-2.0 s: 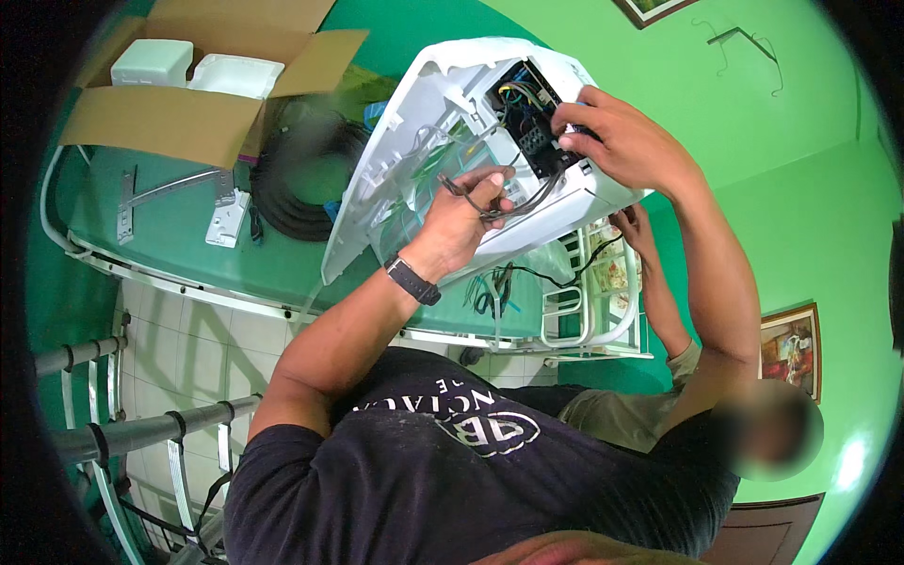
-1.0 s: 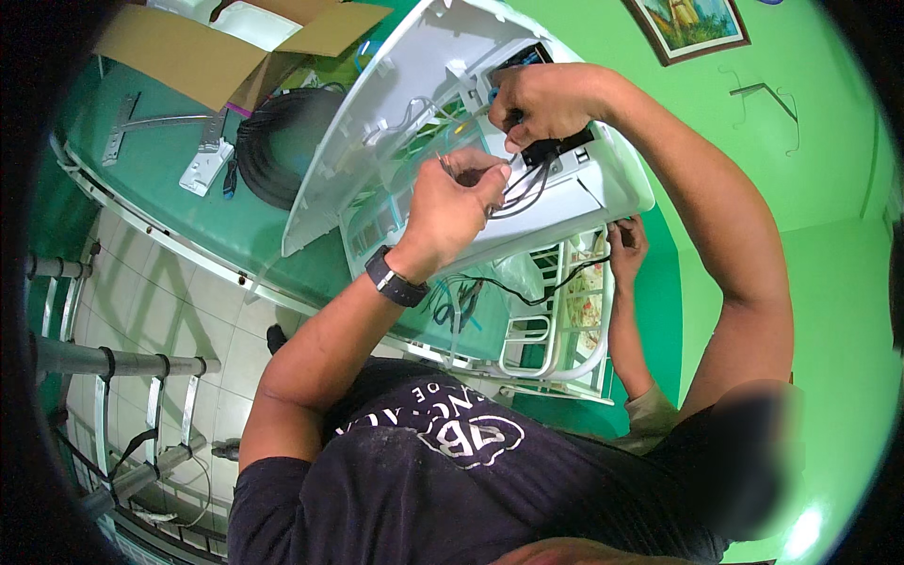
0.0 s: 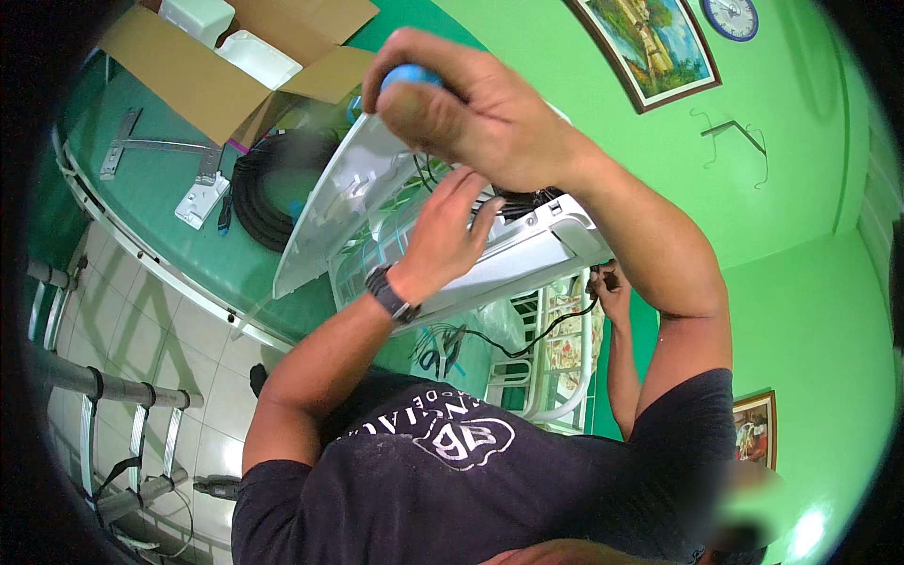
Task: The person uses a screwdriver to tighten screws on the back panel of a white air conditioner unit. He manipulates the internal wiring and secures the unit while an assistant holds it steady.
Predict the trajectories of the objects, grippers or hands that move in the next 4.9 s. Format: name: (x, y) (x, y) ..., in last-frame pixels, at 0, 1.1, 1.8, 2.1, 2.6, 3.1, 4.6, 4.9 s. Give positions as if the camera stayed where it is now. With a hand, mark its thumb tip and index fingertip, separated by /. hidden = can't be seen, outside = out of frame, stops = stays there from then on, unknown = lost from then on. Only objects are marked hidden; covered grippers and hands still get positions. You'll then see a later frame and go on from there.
blue-handled screwdriver: (411, 82) (413, 94) (428, 119) (421, 126) (466, 146) (486, 128) (515, 141) (497, 165)
left hand: (497, 206)/(502, 183) (526, 203)/(529, 195) (532, 205)/(526, 188) (532, 205)/(526, 187) (547, 206)/(541, 181) (538, 213)/(538, 187) unknown
right hand: (377, 106)/(372, 106) (377, 115)/(379, 112) (398, 157)/(380, 113) (398, 161)/(383, 124) (431, 161)/(435, 127) (447, 134)/(459, 134) (488, 141)/(489, 125) (476, 142)/(448, 149)

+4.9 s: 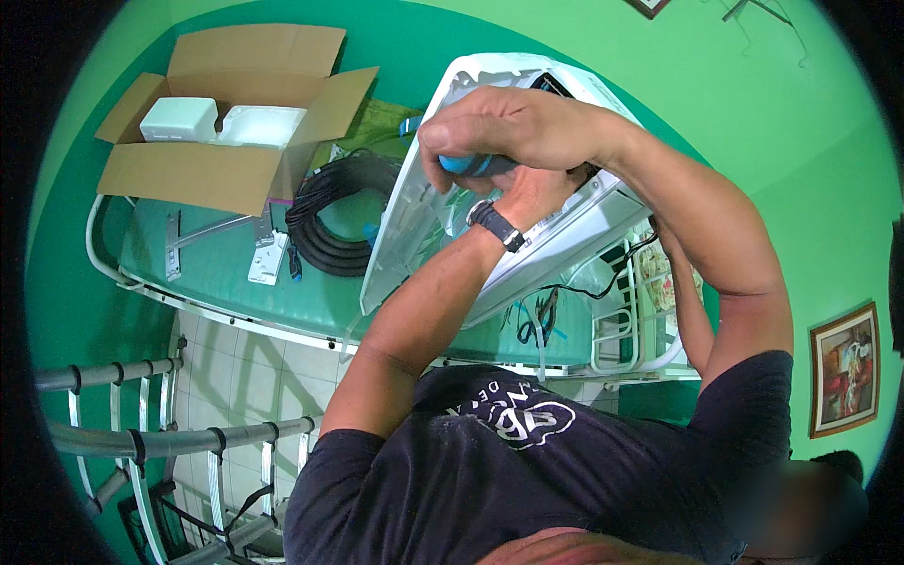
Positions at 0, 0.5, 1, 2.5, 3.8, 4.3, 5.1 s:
blue-handled screwdriver: (469, 164) (446, 128) (439, 138) (396, 203) (375, 235) (360, 229) (239, 353)
left hand: (589, 167)/(578, 150) (582, 168)/(568, 143) (581, 176)/(572, 153) (566, 180)/(559, 166) (555, 181)/(545, 165) (564, 185)/(557, 168) (334, 295)/(332, 288)
right hand: (427, 160)/(421, 166) (406, 157)/(413, 143) (407, 175)/(413, 144) (364, 241)/(377, 186) (349, 269)/(359, 221) (330, 273)/(331, 235) (227, 389)/(221, 362)

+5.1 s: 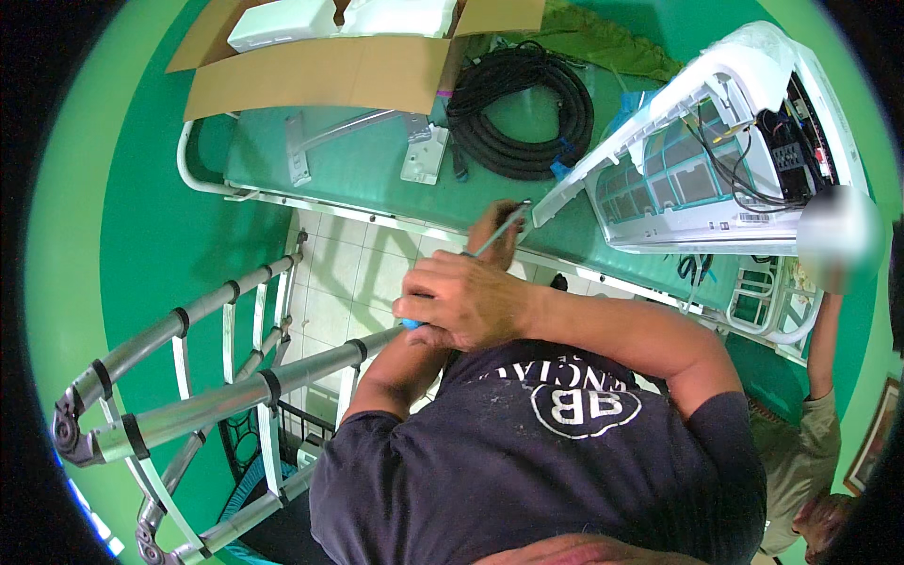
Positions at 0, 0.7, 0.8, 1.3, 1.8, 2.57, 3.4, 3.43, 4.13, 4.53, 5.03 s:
blue-handled screwdriver: (431, 304) (473, 267) (520, 267) (701, 283) (732, 267) (754, 286) (683, 218) (687, 219) (611, 261) (629, 220) (636, 226)
bundle of grey wires: (742, 191) (742, 191) (742, 191) (742, 191) (754, 206) (783, 221) (778, 222) (776, 221) (767, 204) (768, 203) (771, 198)
left hand: (517, 213)/(513, 203) (415, 179)/(413, 177) (419, 176)/(416, 173) (421, 163)/(419, 156) (693, 175)/(705, 162) (739, 205)/(734, 218) (735, 204)/(745, 175) (739, 207)/(748, 180) (755, 191)/(757, 169) (750, 185)/(760, 148) (769, 183)/(759, 143)
right hand: (416, 346)/(408, 316) (460, 281)/(461, 262) (500, 272)/(509, 259) (686, 256)/(693, 257) (718, 238)/(724, 234) (744, 252)/(764, 252) (586, 270)/(596, 253) (591, 271)/(601, 255) (595, 263)/(613, 238) (605, 227)/(644, 206) (612, 245)/(644, 208)

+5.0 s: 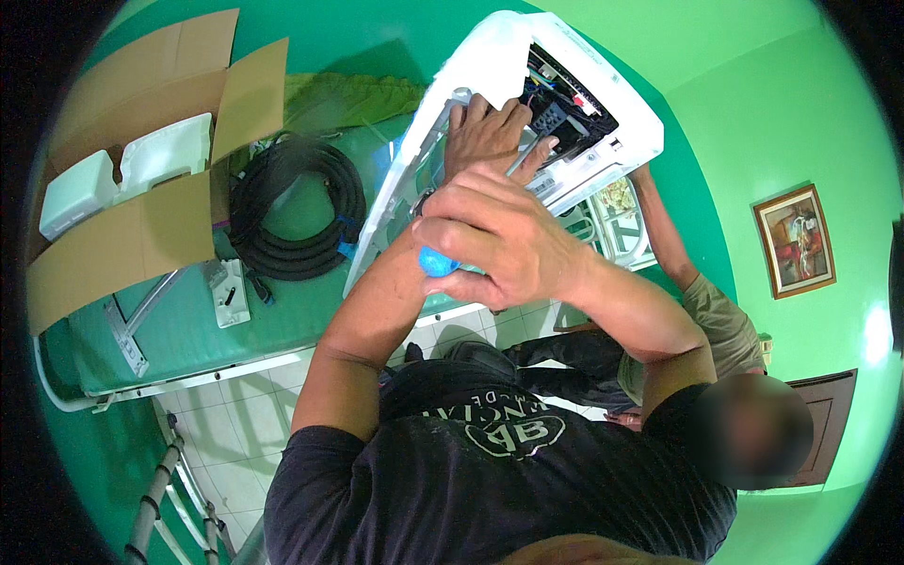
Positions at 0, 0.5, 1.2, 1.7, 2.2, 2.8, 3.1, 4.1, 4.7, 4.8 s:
blue-handled screwdriver: (441, 260) (444, 253) (437, 275) (438, 262) (443, 289) (427, 274) (419, 269) (428, 258) (437, 267) (430, 270)
right hand: (428, 290)/(439, 241) (425, 287)/(435, 242) (420, 303)/(420, 259) (423, 313)/(426, 261) (436, 317)/(435, 277) (424, 313)/(421, 276) (417, 311)/(416, 274) (416, 322)/(414, 286) (421, 303)/(431, 247) (413, 304)/(428, 245)

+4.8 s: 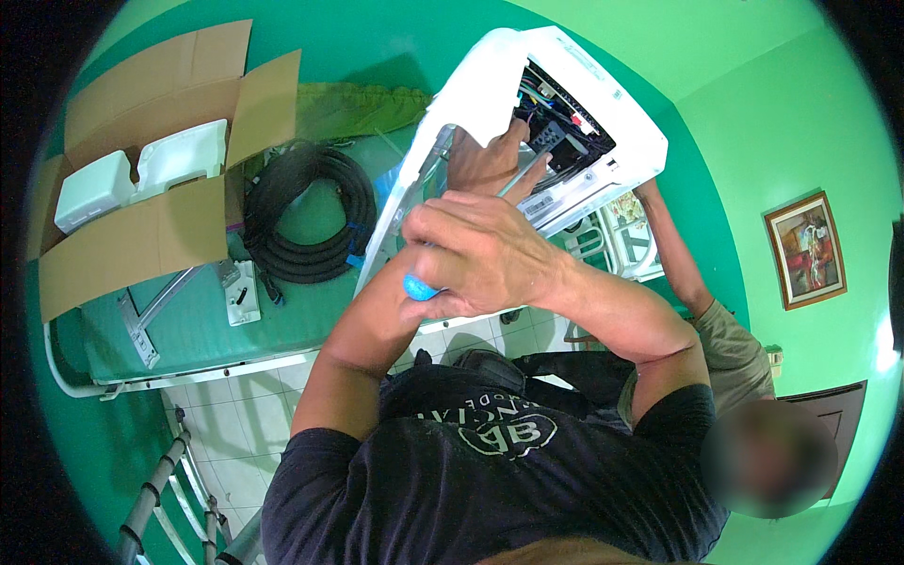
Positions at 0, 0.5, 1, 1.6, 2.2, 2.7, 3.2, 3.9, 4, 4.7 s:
blue-handled screwdriver: (422, 284) (418, 285) (439, 293) (518, 187) (423, 292) (407, 319) (423, 304) (449, 287) (434, 287) (443, 264)
bundle of grey wires: (558, 175) (552, 176) (549, 182) (546, 177) (547, 180) (537, 185) stops
right hand: (407, 316)/(421, 261) (415, 327)/(421, 275) (423, 325)/(421, 275) (422, 330)/(421, 281) (419, 329)/(416, 275) (394, 359)/(401, 303) (414, 343)/(419, 287) (431, 315)/(443, 268) (423, 320)/(430, 271) (426, 335)/(439, 287)

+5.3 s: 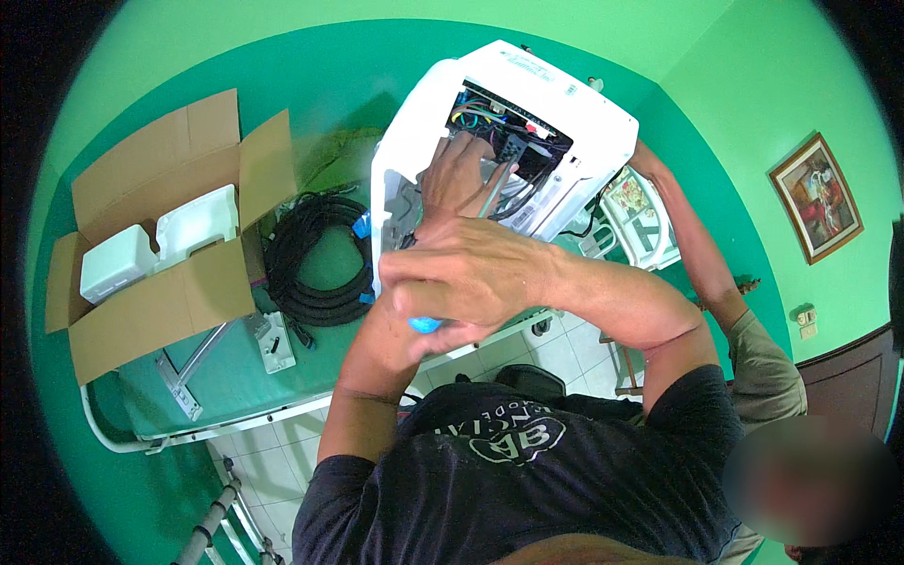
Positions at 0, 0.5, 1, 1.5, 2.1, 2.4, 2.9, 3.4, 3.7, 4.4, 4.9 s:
blue-handled screwdriver: (427, 321) (418, 291) (410, 318) (467, 225) (463, 226) (468, 221) (408, 304) (411, 298) (480, 207) (463, 216) (468, 226)
left hand: (509, 170)/(489, 160) (511, 170)/(489, 162) (516, 173)/(489, 162) (518, 174)/(487, 161) (527, 173)/(487, 163) (528, 173)/(488, 164) (516, 172)/(490, 159) (509, 178)/(491, 162) (504, 177)/(487, 159) (496, 196)/(487, 158) (482, 220)/(482, 179)
right hand: (421, 342)/(415, 312) (415, 343)/(407, 314) (413, 342)/(407, 310) (399, 349)/(396, 311) (401, 355)/(397, 312) (408, 350)/(405, 305) (396, 324)/(398, 285) (387, 325)/(396, 282) (394, 331)/(394, 292) (375, 339)/(377, 299) (378, 342)/(389, 304)

